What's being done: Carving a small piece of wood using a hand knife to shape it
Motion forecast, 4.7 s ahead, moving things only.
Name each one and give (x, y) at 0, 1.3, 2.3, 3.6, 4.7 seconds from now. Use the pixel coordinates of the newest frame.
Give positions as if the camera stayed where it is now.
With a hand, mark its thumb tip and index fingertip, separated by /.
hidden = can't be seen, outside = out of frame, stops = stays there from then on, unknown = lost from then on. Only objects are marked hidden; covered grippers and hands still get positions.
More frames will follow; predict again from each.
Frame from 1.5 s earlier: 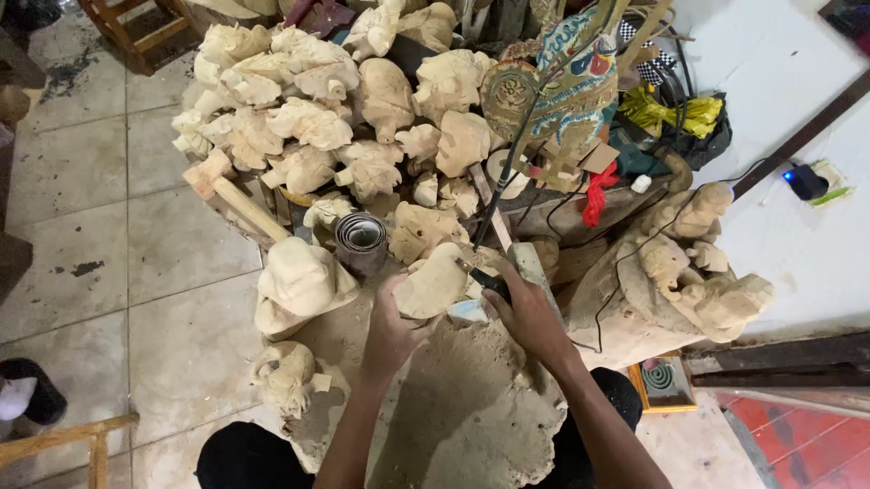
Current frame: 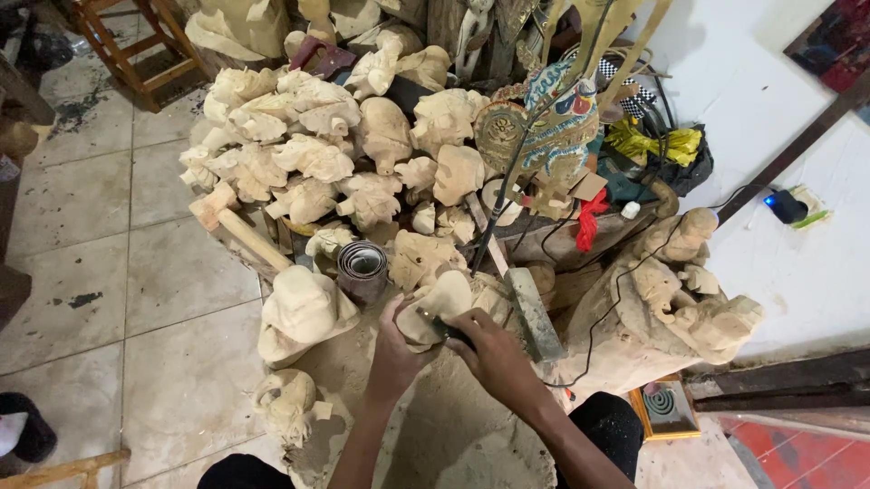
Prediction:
black handheld carving tool: (453, 333) (443, 343) (450, 327) (486, 294) (477, 324)
left hand: (447, 345)/(399, 293) (447, 344)/(389, 285) (443, 345)/(385, 291) (444, 345)/(390, 291) (433, 336)/(368, 284)
right hand: (447, 341)/(444, 321) (436, 351)/(430, 330) (445, 335)/(444, 320) (479, 299)/(477, 284) (469, 334)/(469, 317)

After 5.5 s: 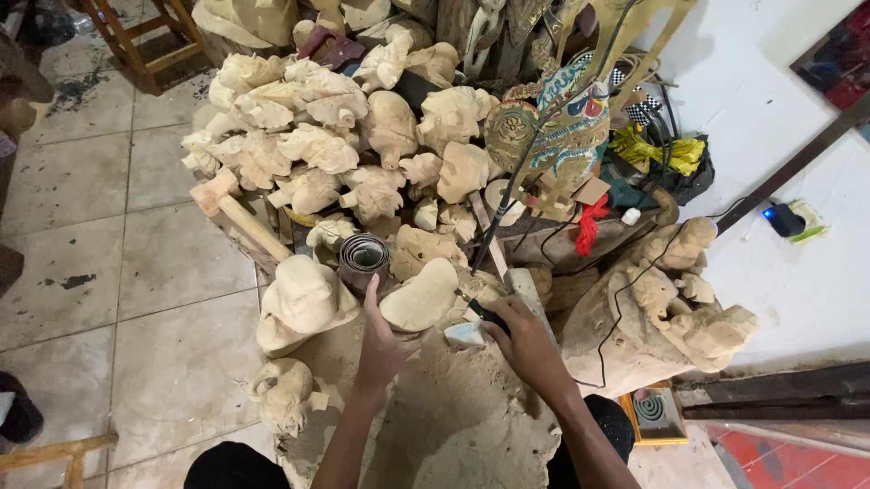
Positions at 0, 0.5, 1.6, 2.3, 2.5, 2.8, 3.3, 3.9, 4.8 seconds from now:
pale wooden carving piece: (420, 297) (420, 296) (421, 300) (423, 299) (419, 296) (421, 305) (429, 336) (424, 331) (411, 288)
black handheld carving tool: (487, 315) (464, 342) (472, 313) (464, 324) (474, 326) (500, 313) (479, 328) (458, 329) (457, 332)
left hand: (434, 332)/(376, 278) (433, 330)/(370, 274) (436, 334)/(378, 280) (437, 337)/(380, 282) (428, 336)/(379, 280) (424, 320)/(373, 280) (424, 317)/(388, 296) (438, 325)/(395, 298) (433, 321)/(390, 292)
right hand: (482, 323)/(479, 306) (457, 350)/(455, 333) (469, 323)/(465, 306) (463, 334)/(454, 317) (469, 336)/(461, 314) (492, 313)/(492, 297) (473, 333)/(473, 309) (456, 333)/(452, 317) (451, 341)/(447, 318)

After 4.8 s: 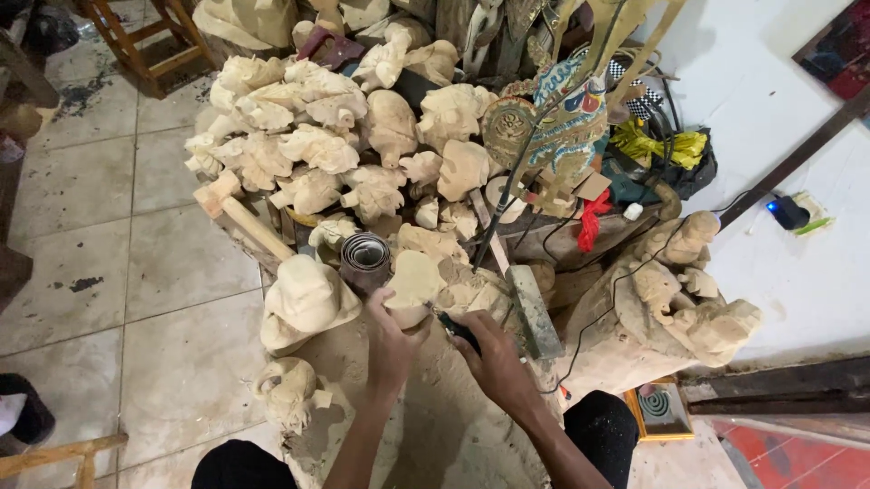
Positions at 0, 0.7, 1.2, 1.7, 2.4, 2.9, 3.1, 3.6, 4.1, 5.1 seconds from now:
pale wooden carving piece: (412, 287) (413, 288) (416, 288) (419, 289) (417, 291) (418, 289) (416, 288) (416, 288) (415, 290) (428, 320)
black handheld carving tool: (458, 330) (457, 328) (460, 317) (460, 318) (458, 317) (461, 313) (458, 314) (461, 316) (462, 322) (476, 309)
left hand: (435, 320)/(391, 291) (434, 316)/(394, 293) (437, 320)/(397, 294) (433, 322)/(397, 295) (439, 320)/(399, 291) (437, 321)/(397, 289) (435, 323)/(396, 294) (427, 324)/(392, 296) (437, 324)/(394, 295) (427, 315)/(396, 271)
right hand: (452, 339)/(449, 316) (450, 337)/(448, 320) (457, 327)/(456, 314) (458, 324)/(453, 313) (457, 327)/(453, 316) (460, 323)/(456, 310) (454, 322)/(451, 309) (456, 326)/(450, 316) (453, 330)/(447, 316) (470, 315)/(465, 286)

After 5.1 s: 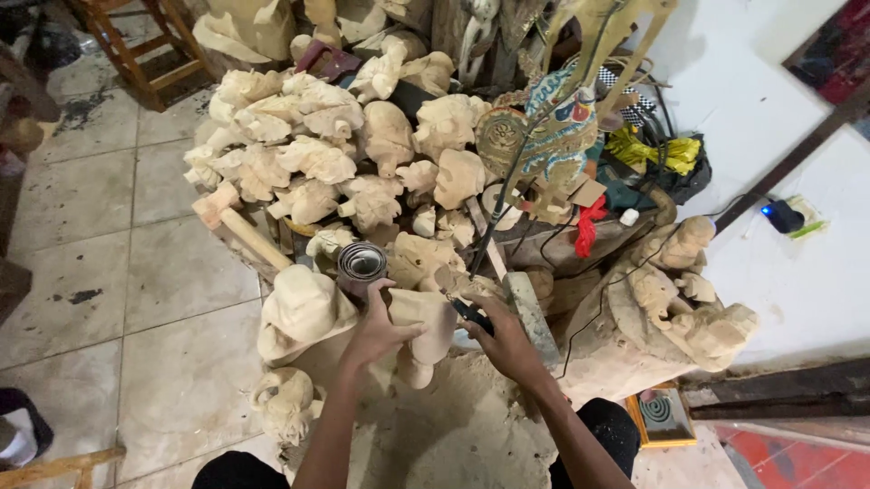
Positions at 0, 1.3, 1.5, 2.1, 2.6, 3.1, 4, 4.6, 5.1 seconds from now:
black handheld carving tool: (472, 315) (453, 324) (456, 326) (463, 336) (473, 319) (475, 331) (471, 328) (470, 321) (465, 322)
left hand: (424, 323)/(392, 279) (450, 346)/(401, 301) (451, 348)/(401, 302) (447, 350)/(400, 296) (447, 350)/(399, 300) (447, 351)/(398, 300) (442, 341)/(398, 298) (442, 335)/(395, 290) (446, 339)/(404, 282)
right hand: (466, 321)/(461, 293) (451, 334)/(446, 318) (456, 335)/(450, 321) (454, 340)/(453, 328) (467, 323)/(463, 312) (463, 340)/(463, 324) (464, 335)/(459, 318) stops

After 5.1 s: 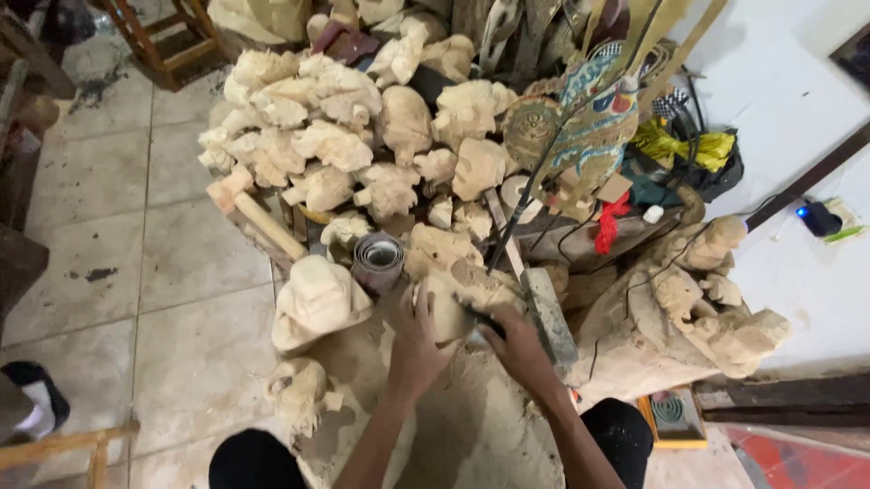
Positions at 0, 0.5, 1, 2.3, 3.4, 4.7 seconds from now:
black handheld carving tool: (484, 319) (481, 313) (487, 311) (488, 297) (490, 295) (486, 311)
left hand: (465, 338)/(424, 277) (428, 339)/(425, 271) (440, 344)/(436, 275) (445, 340)/(443, 276) (444, 341)/(437, 276) (434, 340)/(431, 277)
right hand: (478, 330)/(480, 319) (475, 317)/(476, 304) (480, 310)/(478, 297) (480, 298)/(478, 288) (484, 299)/(482, 299) (478, 319)/(473, 305)

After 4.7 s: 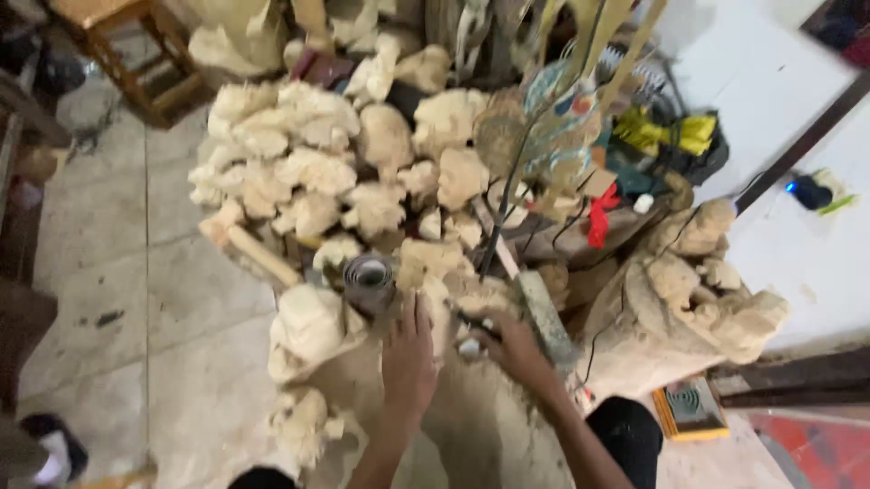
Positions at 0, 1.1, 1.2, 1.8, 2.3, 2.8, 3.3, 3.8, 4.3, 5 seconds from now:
left hand: (429, 357)/(419, 295) (437, 349)/(425, 287) (436, 356)/(427, 286) (448, 351)/(420, 291) stops
right hand: (468, 333)/(463, 319) (470, 330)/(465, 314) (471, 328)/(468, 312) (468, 337)/(463, 320) (467, 339)/(459, 324) (471, 317)/(468, 305) (465, 321)/(462, 306) (476, 314)/(471, 297) (474, 316)/(469, 301) (469, 322)/(463, 311)

